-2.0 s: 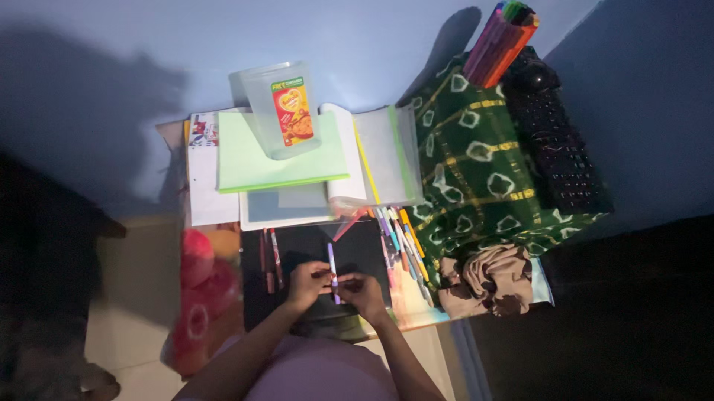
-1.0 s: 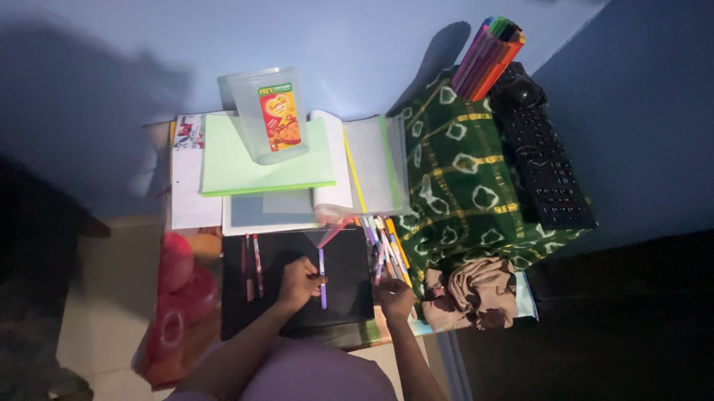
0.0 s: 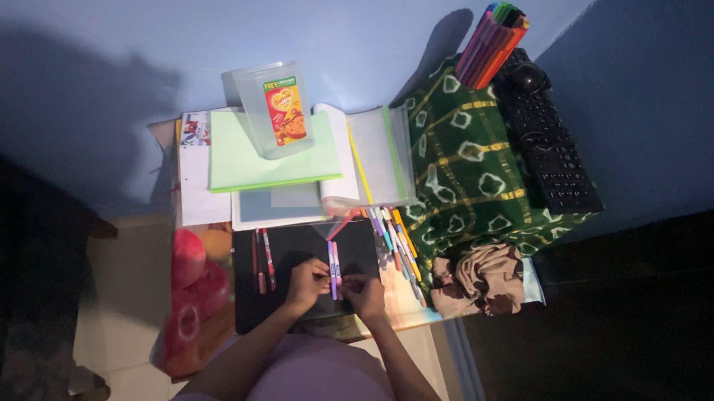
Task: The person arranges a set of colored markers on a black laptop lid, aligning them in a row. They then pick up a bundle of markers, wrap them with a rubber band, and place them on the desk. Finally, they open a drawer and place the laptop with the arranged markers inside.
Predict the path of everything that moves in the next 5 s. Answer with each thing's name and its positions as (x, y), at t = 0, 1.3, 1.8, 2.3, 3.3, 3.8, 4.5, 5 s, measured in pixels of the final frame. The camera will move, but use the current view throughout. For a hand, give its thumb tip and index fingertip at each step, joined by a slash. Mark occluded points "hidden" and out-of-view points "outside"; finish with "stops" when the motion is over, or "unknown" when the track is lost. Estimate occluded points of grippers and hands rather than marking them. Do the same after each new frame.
peach-capped marker: hidden (380, 258) (357, 260) (343, 268) stops
yellow-capped white marker: hidden hidden hidden hidden hidden (410, 256) (405, 255) (353, 266)
left hand: (329, 278)/(329, 271) (363, 280)/(376, 260) (324, 263)/(319, 240) (325, 284)/(327, 254) (331, 270)/(339, 246) (367, 289)/(384, 270) (362, 284)/(376, 264) (324, 276)/(330, 246)
right hand: (340, 288)/(345, 280) (396, 264)/(393, 260) (361, 280)/(363, 270) (346, 286)/(348, 278) (389, 272)/(391, 263) (415, 278)/(417, 265) (409, 276)/(411, 268) (361, 288)/(363, 278)

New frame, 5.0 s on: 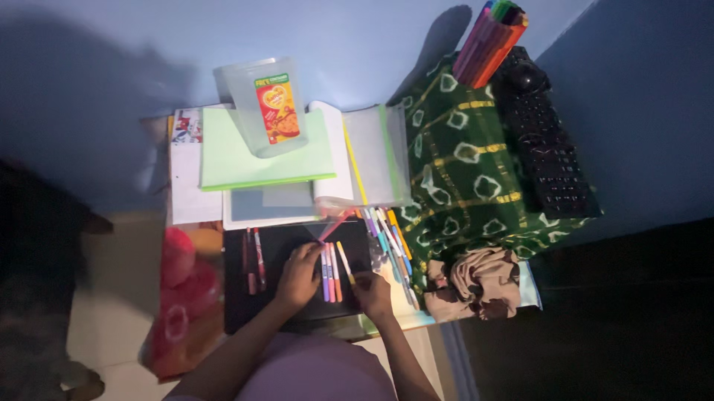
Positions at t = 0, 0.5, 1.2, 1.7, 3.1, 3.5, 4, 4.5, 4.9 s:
yellow-capped white marker: (346, 265) (342, 269) (348, 249) (340, 247) (338, 266) stops
brown-capped marker: hidden hidden (411, 280) (410, 264) (345, 259) (342, 267) stops
left hand: (316, 275)/(323, 245) (316, 283)/(327, 255) (354, 288)/(357, 279) (352, 285)/(357, 277) (318, 307)/(322, 254) (322, 306)/(323, 253) (325, 302)/(327, 252) (357, 294)/(368, 260) (376, 293)/(386, 260)
right hand: (355, 287)/(358, 277) (362, 286)/(361, 275) (413, 291)/(414, 284) (405, 284)/(411, 279) (342, 280)/(345, 259) (359, 280)/(352, 264) (357, 280)/(353, 267) (402, 284)/(404, 270) (397, 277)/(396, 265)

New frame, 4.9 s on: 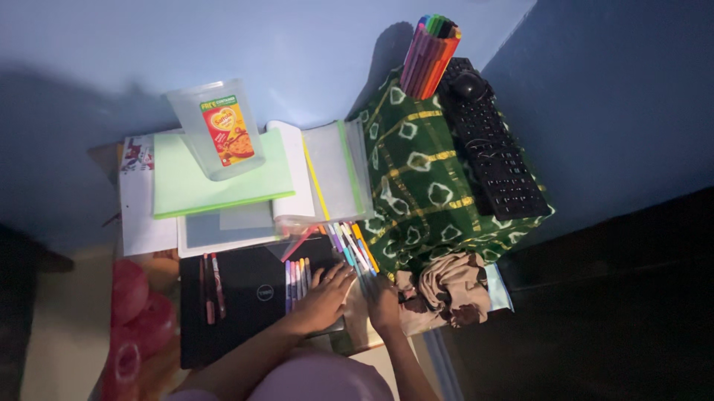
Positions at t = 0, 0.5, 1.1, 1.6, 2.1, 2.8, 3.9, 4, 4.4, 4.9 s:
blue-capped marker: (365, 261) (361, 269) (318, 285) (309, 289) stops
teal-capped marker: (348, 254) (348, 254) (348, 254) (348, 254) (348, 254) (347, 249) (341, 263) (333, 271) (317, 282) (318, 283)
left hand: (345, 309)/(353, 274) (343, 304)/(351, 274) (305, 333)/(306, 268) (291, 332)/(296, 281) (299, 318)/(303, 276) (324, 297)/(330, 267) (308, 292)/(311, 262) (302, 294)/(306, 263) (289, 308)/(293, 271) (285, 315)/(291, 276)
right hand: (367, 291)/(366, 279) (370, 284)/(374, 283) (331, 309)/(336, 294) (322, 309)/(327, 296) (334, 299)/(336, 291) (350, 282)/(350, 264) (348, 293)/(354, 288) (342, 301)/(346, 293) (326, 308)/(333, 300) (329, 305)/(332, 300)

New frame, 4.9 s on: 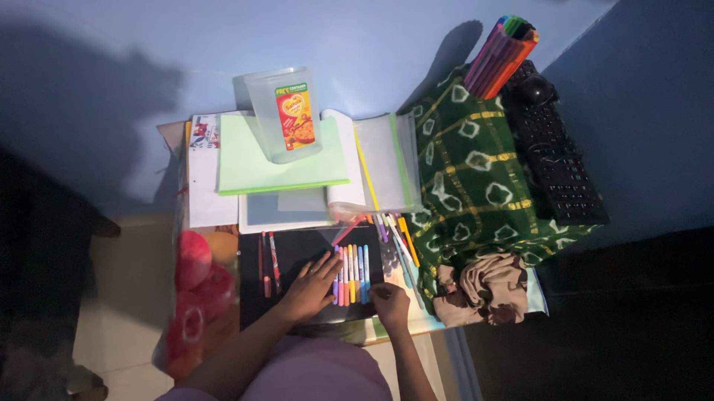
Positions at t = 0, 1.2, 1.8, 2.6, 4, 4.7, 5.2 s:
dark purple-capped marker: (383, 234) (383, 234) (381, 238) (383, 262) (369, 274) stops
yellow connector pen: (408, 241) (408, 241) (408, 241) (408, 241) (408, 241) (403, 236) (429, 179)
left hand: (333, 298)/(340, 261) (363, 285)/(370, 271) (366, 275)/(372, 254) (359, 289)/(367, 269) (359, 294)/(370, 269) (375, 268)/(380, 241) (421, 185)/(423, 156)
right hand: (372, 292)/(374, 289) (399, 271)/(399, 266) (383, 254)/(378, 246) (388, 289)/(390, 283) (400, 268)/(403, 264) (407, 256)/(404, 249) (423, 202)/(430, 193)

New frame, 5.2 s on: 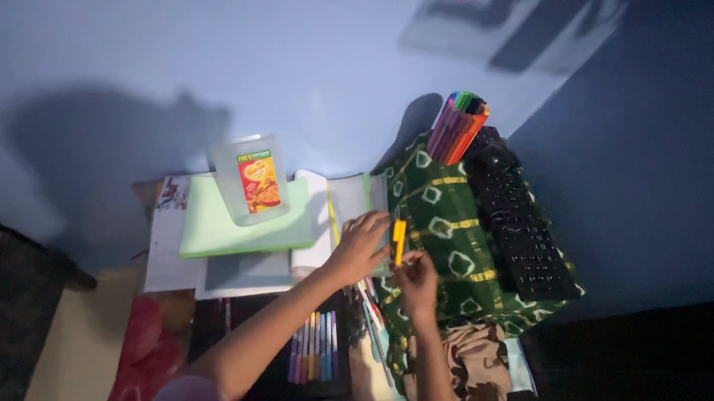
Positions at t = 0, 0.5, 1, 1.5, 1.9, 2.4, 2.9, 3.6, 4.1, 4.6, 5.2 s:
yellow connector pen: (399, 243) (465, 176) (486, 151) (496, 161) (382, 215) (326, 276) (324, 303) (390, 334) (393, 334) (388, 323) (381, 309)
ring-shaped bundle of colored markers: (457, 128) (466, 120) (474, 121) (444, 146) (327, 238) (266, 305) stops
beige and brown patterned cloth: (474, 362) (474, 362) (474, 362) (474, 362) (474, 362) (474, 362) (474, 362) (466, 355) (448, 348) (407, 333) (426, 354)
left hand: (388, 250)/(390, 221) (449, 148)/(457, 116) (464, 134)/(468, 106) (439, 155)/(431, 135) (319, 251)/(311, 230) (261, 326)/(251, 310) (300, 315)/(298, 291) (365, 307)/(373, 300) (371, 307)/(375, 301) (369, 312)/(373, 306) (353, 285)/(357, 281)
right hand: (396, 265)/(403, 256) (451, 198)/(462, 183) (471, 173)/(479, 158) (480, 184)/(486, 171) (381, 236)/(380, 224) (328, 294)/(329, 283) (328, 325)/(331, 311) (444, 361)/(470, 339) (464, 344)/(478, 330) (386, 345)/(395, 307) (439, 364)/(446, 344)

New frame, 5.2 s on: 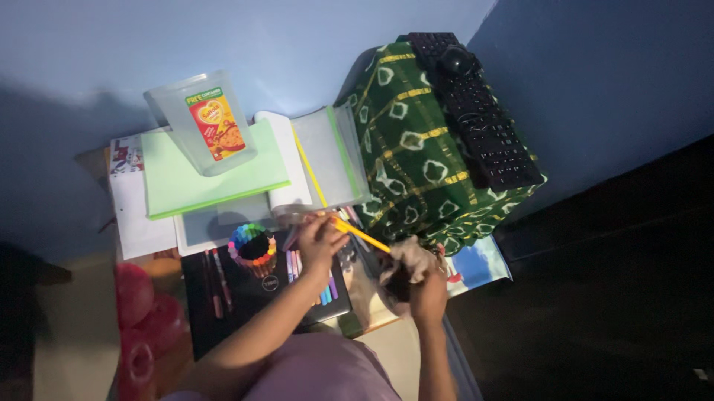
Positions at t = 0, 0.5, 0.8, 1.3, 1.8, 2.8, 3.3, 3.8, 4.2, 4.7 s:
yellow connector pen: (361, 235) (376, 294) (378, 271) (371, 267) (346, 258) (268, 248) (268, 251) (291, 239) (261, 275) (255, 269)
ring-shaped bundle of colored markers: (253, 251) (253, 251) (253, 251) (253, 251) (253, 251) (244, 245) (246, 245) (242, 247) stops
beige and brown patterned cloth: (408, 271) (383, 246) (415, 250) (429, 261) (439, 267) stops
left hand: (331, 221)/(334, 217) (367, 254)/(369, 249) (370, 245)/(366, 227) (356, 245)/(360, 236) (335, 240)/(336, 229) (259, 262)/(248, 257) (256, 274)/(247, 265) (246, 273)/(242, 266) (241, 272)/(238, 266) (240, 276)/(235, 269)
right hand: (420, 274)/(425, 256) (379, 258)/(382, 239) (429, 251)/(438, 243) (404, 276)/(447, 260) (343, 256)/(342, 232) (269, 256)/(263, 248) (273, 255)/(262, 244) (284, 245)/(279, 234) (269, 270)/(271, 255) (261, 271)/(258, 262)

